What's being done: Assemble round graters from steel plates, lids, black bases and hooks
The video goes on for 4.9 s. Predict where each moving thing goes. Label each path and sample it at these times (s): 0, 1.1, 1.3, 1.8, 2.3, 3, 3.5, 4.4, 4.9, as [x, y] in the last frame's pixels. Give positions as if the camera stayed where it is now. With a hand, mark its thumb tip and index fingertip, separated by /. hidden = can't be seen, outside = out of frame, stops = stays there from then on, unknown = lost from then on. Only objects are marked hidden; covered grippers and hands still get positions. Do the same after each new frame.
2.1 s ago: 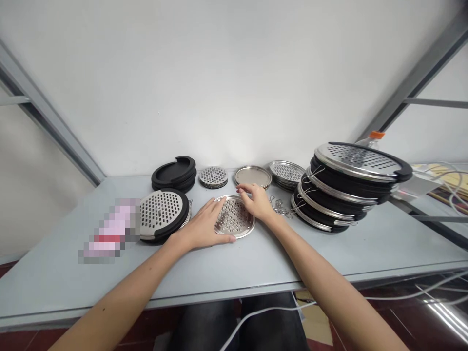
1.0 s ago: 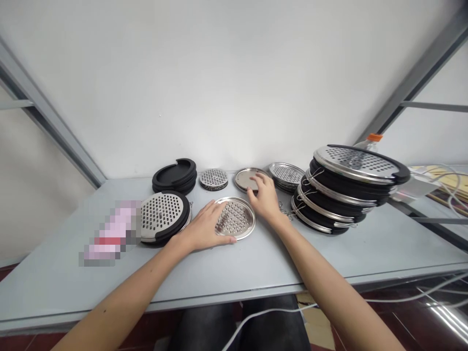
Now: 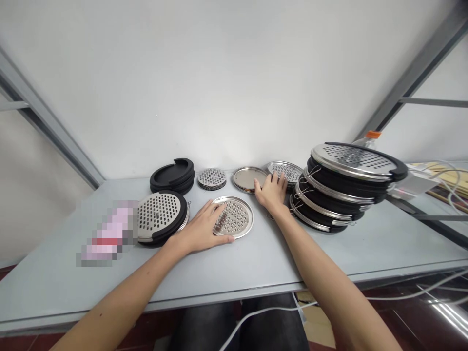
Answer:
perforated steel lid: [285, 172] [263, 171] [253, 177] [247, 180] [246, 179] [242, 182] [245, 178] [245, 172] [231, 180]
right hand: [257, 180]/[269, 175] [248, 184]/[247, 170] [244, 192]/[235, 182] [240, 192]/[238, 189] [242, 190]/[239, 190] [237, 195]/[234, 195] [241, 188]/[237, 188] [242, 186]/[239, 187] [237, 188]/[237, 190]

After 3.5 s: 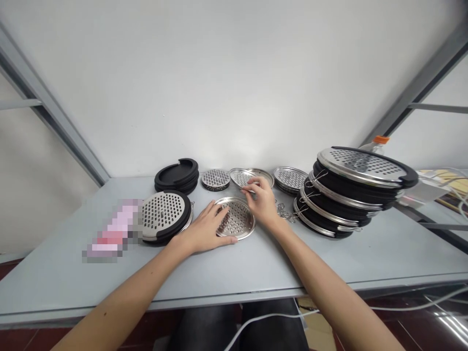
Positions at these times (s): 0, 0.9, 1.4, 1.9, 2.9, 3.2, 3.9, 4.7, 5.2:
perforated steel lid: [250, 180] [251, 175] [237, 182] [249, 181] [243, 183] [238, 179] [251, 171] [238, 178] [236, 190]
right hand: [246, 190]/[242, 190] [247, 189]/[243, 189] [241, 190]/[241, 192] [243, 192]/[240, 194] [242, 191]/[240, 192] [250, 182]/[251, 182] [266, 173]/[267, 173] [264, 175]/[257, 175] [255, 179]/[250, 179]

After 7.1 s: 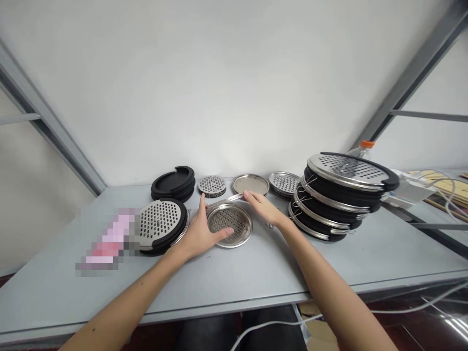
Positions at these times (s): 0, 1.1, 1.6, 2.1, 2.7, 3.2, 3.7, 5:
perforated steel lid: [225, 202] [229, 209] [226, 212] [225, 215] stops
right hand: [243, 192]/[238, 201] [242, 214]/[238, 192] [242, 223]/[235, 193] [239, 226]/[233, 195] [240, 225]/[234, 194] [240, 228]/[234, 198] [239, 228]/[234, 200] [226, 222]/[223, 202]

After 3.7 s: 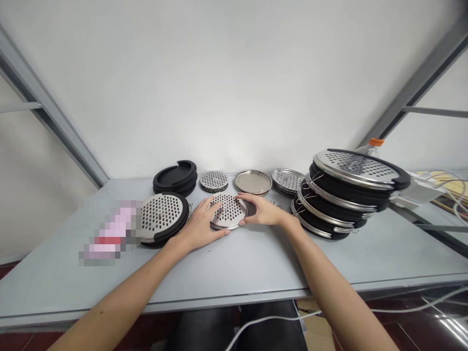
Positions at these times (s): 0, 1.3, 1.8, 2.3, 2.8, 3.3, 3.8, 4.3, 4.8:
round steel plate with toothed insert: [227, 216] hidden hidden hidden [228, 207] [230, 205] [228, 203] [231, 197] [230, 207]
perforated steel lid: [227, 211] [224, 210] [223, 211] [223, 211] [229, 201] [230, 200] [228, 194] [229, 197] [230, 200]
left hand: [228, 231]/[224, 203] [230, 234]/[222, 202] [230, 229]/[218, 203] [230, 231]/[220, 204] [227, 213]/[219, 198] [227, 214]/[219, 193] [218, 202]/[220, 198] [218, 202]/[212, 189] [223, 212]/[223, 193]
right hand: [241, 224]/[236, 196] [227, 218]/[225, 198] [228, 216]/[226, 197] [229, 214]/[226, 197] [245, 196]/[234, 190] [238, 207]/[236, 196] [238, 204]/[236, 187] [241, 200]/[239, 196] [239, 205]/[231, 198]

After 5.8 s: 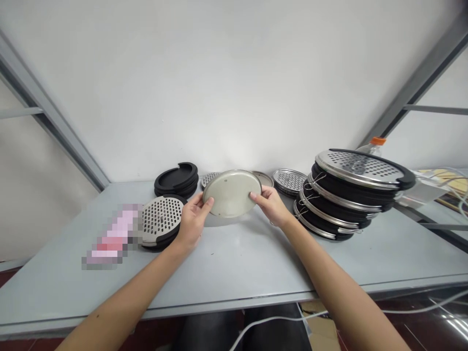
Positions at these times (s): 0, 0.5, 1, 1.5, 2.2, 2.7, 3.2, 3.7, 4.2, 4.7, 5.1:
round steel plate with toothed insert: [232, 195] [235, 209] [225, 189] [224, 210] [228, 200] [230, 205] [235, 197] [226, 217] [225, 214] [226, 215] hidden
perforated steel lid: hidden hidden hidden hidden hidden hidden [235, 190] [226, 210] [225, 206] [226, 207] [225, 210]
left hand: [213, 198]/[215, 190] [219, 202]/[225, 201] [209, 193]/[214, 188] [213, 196]/[216, 190] [211, 196]/[216, 188] [217, 200]/[219, 191] [214, 199]/[213, 187] [211, 198]/[218, 195] [214, 201]/[221, 196] [215, 202]/[221, 197] [221, 209]/[222, 202]
right hand: [251, 193]/[244, 191] [248, 195]/[240, 193] [247, 189]/[238, 188] [243, 197]/[234, 196] [247, 194]/[238, 187] [247, 196]/[239, 185] [244, 200]/[241, 189] [232, 225]/[220, 209] [232, 221]/[223, 206] [230, 224]/[224, 212] [230, 239]/[223, 207]

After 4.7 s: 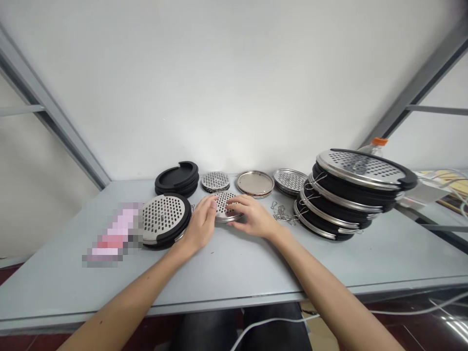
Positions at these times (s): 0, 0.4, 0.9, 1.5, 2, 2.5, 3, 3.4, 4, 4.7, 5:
perforated steel lid: [226, 207] [225, 210] [228, 210] [234, 218] [234, 218] [236, 216] [234, 211] stops
round black base: [177, 175] [177, 175] [177, 175] [177, 175] [177, 175] [177, 175] [177, 175] [177, 175] [179, 177] [220, 180] [239, 181]
left hand: [215, 201]/[221, 197] [221, 208]/[222, 202] [227, 224]/[229, 211] [232, 230]/[225, 207] [236, 239]/[225, 207] [232, 235]/[228, 206] [230, 224]/[231, 204] [197, 178]/[192, 165] [190, 188]/[190, 182] [214, 197]/[216, 186] [221, 207]/[224, 190]
right hand: [230, 223]/[224, 212] [230, 238]/[223, 206] [235, 208]/[230, 196] [236, 207]/[231, 199] [236, 207]/[231, 199] [239, 204]/[234, 200] [237, 208]/[233, 202] [237, 208]/[234, 202] [237, 208]/[233, 202] [239, 202]/[239, 186] [243, 195]/[244, 177]

